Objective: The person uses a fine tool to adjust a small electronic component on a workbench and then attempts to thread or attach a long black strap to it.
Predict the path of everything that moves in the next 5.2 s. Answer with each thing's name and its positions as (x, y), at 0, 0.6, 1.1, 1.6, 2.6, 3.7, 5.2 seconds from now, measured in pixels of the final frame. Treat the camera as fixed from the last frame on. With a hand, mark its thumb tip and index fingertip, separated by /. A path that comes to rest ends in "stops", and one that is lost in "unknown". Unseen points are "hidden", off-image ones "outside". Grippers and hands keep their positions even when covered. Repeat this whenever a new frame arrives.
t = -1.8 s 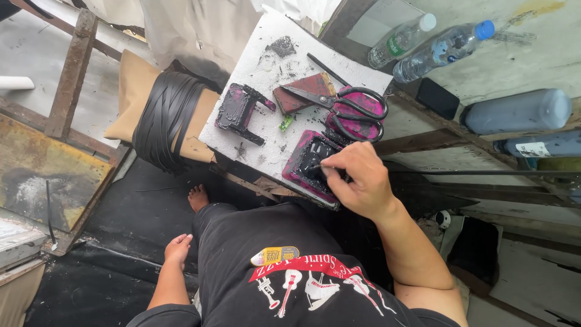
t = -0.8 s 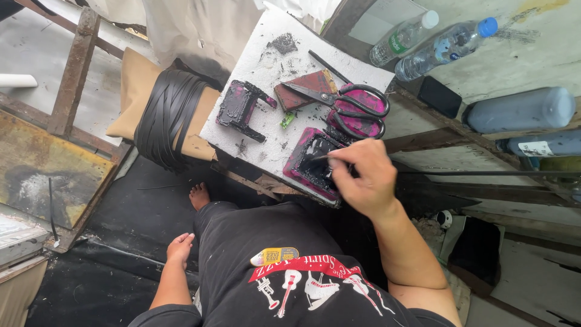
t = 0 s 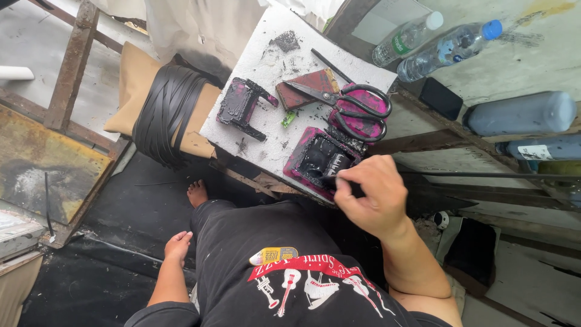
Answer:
paint-stained metal spatula: (330, 178) (332, 160) (331, 158) (327, 145) (327, 155) (333, 156) (330, 146)
right hand: (340, 175)/(340, 176) (348, 163)/(345, 162) (343, 159)/(342, 159) (338, 148)/(335, 148) (339, 156)/(336, 158) (344, 157)/(342, 158) (341, 149)/(338, 150)

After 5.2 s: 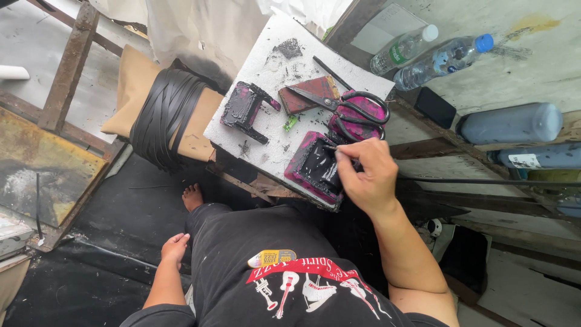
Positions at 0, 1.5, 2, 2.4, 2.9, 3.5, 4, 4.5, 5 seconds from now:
paint-stained metal spatula: (330, 148) (331, 162) (315, 168) (326, 159) (332, 163) (346, 178) (364, 171) stops
right hand: (341, 151)/(338, 151) (343, 163)/(346, 161) (326, 167)/(325, 167) (339, 160)/(338, 160) (343, 163)/(345, 162) (352, 188)/(351, 191) (376, 181)/(376, 183) (378, 183)/(382, 184) (377, 180)/(383, 181)

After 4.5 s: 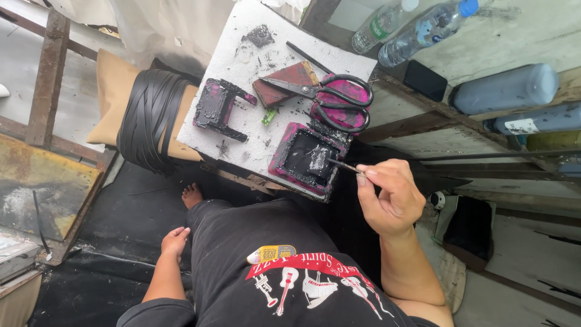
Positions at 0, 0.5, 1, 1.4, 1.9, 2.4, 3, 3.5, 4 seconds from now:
paint-stained metal spatula: (346, 166) (346, 163) (342, 161) (345, 165) (321, 151) (326, 158) (335, 159) (338, 158) (321, 167)
right hand: (359, 173)/(362, 175) (358, 170)/(363, 170) (355, 169)/(361, 170) (360, 167)/(364, 170) (331, 153)/(329, 156) (341, 161)/(341, 162) (347, 165)/(352, 167) (351, 163)/(356, 166) (336, 172)/(340, 174)

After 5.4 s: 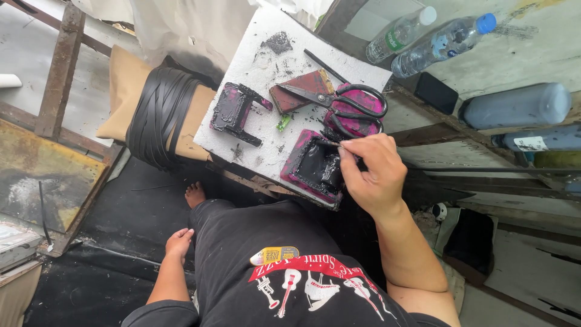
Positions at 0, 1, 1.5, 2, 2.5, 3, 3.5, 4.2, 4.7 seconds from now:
paint-stained metal spatula: (330, 144) (315, 158) (326, 174) (327, 165) (328, 182) (312, 195) (338, 194) (310, 186) (315, 207)
right hand: (344, 148)/(341, 148) (325, 162)/(317, 167) (339, 177)/(339, 174) (341, 170)/(342, 167) (335, 198)/(337, 197) (306, 222)/(302, 223) (343, 212)/(341, 216) (312, 203)/(307, 205) (318, 227)/(314, 230)

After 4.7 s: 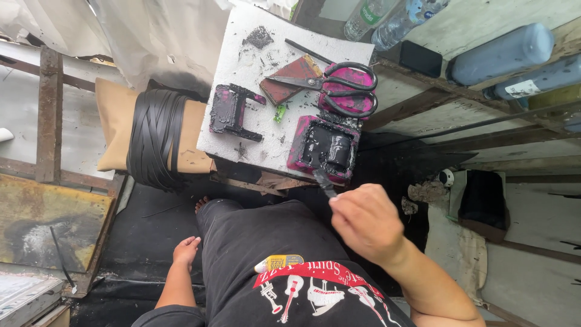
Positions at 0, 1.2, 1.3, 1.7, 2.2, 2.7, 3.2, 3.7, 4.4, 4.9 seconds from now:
paint-stained metal spatula: (326, 184) (330, 169) (325, 167) (332, 148) (327, 165) (337, 172) (371, 120) (350, 121) stops
right hand: (333, 203)/(330, 207) (350, 179)/(345, 185) (345, 176)/(341, 182) (347, 159)/(347, 155) (335, 178)/(339, 179) (347, 184)/(357, 184) (392, 129)/(398, 128) (365, 127)/(368, 126) (370, 130)/(358, 125) (364, 128)/(359, 125)

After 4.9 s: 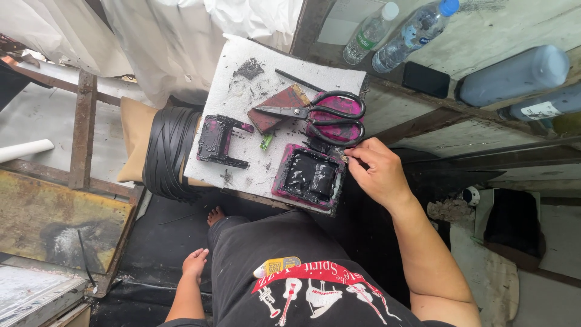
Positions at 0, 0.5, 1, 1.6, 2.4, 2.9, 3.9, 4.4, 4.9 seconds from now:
black and magenta two-pronged plastic cover: (220, 141) (220, 141) (220, 141) (220, 141) (221, 141) (306, 175) stops
left hand: (208, 249)/(204, 248) (209, 246)/(205, 247) (144, 190)/(128, 183) (204, 165)/(191, 153) (191, 140)/(185, 142) (285, 160)/(277, 162) (309, 142)/(301, 149) (308, 136)/(300, 143) (306, 136)/(299, 143)
right hand: (351, 157)/(346, 153) (353, 155)/(349, 155) (377, 156)/(380, 151) (376, 172)/(377, 169) (362, 187)/(370, 179) (320, 200)/(343, 157) (329, 202)/(344, 156) stops

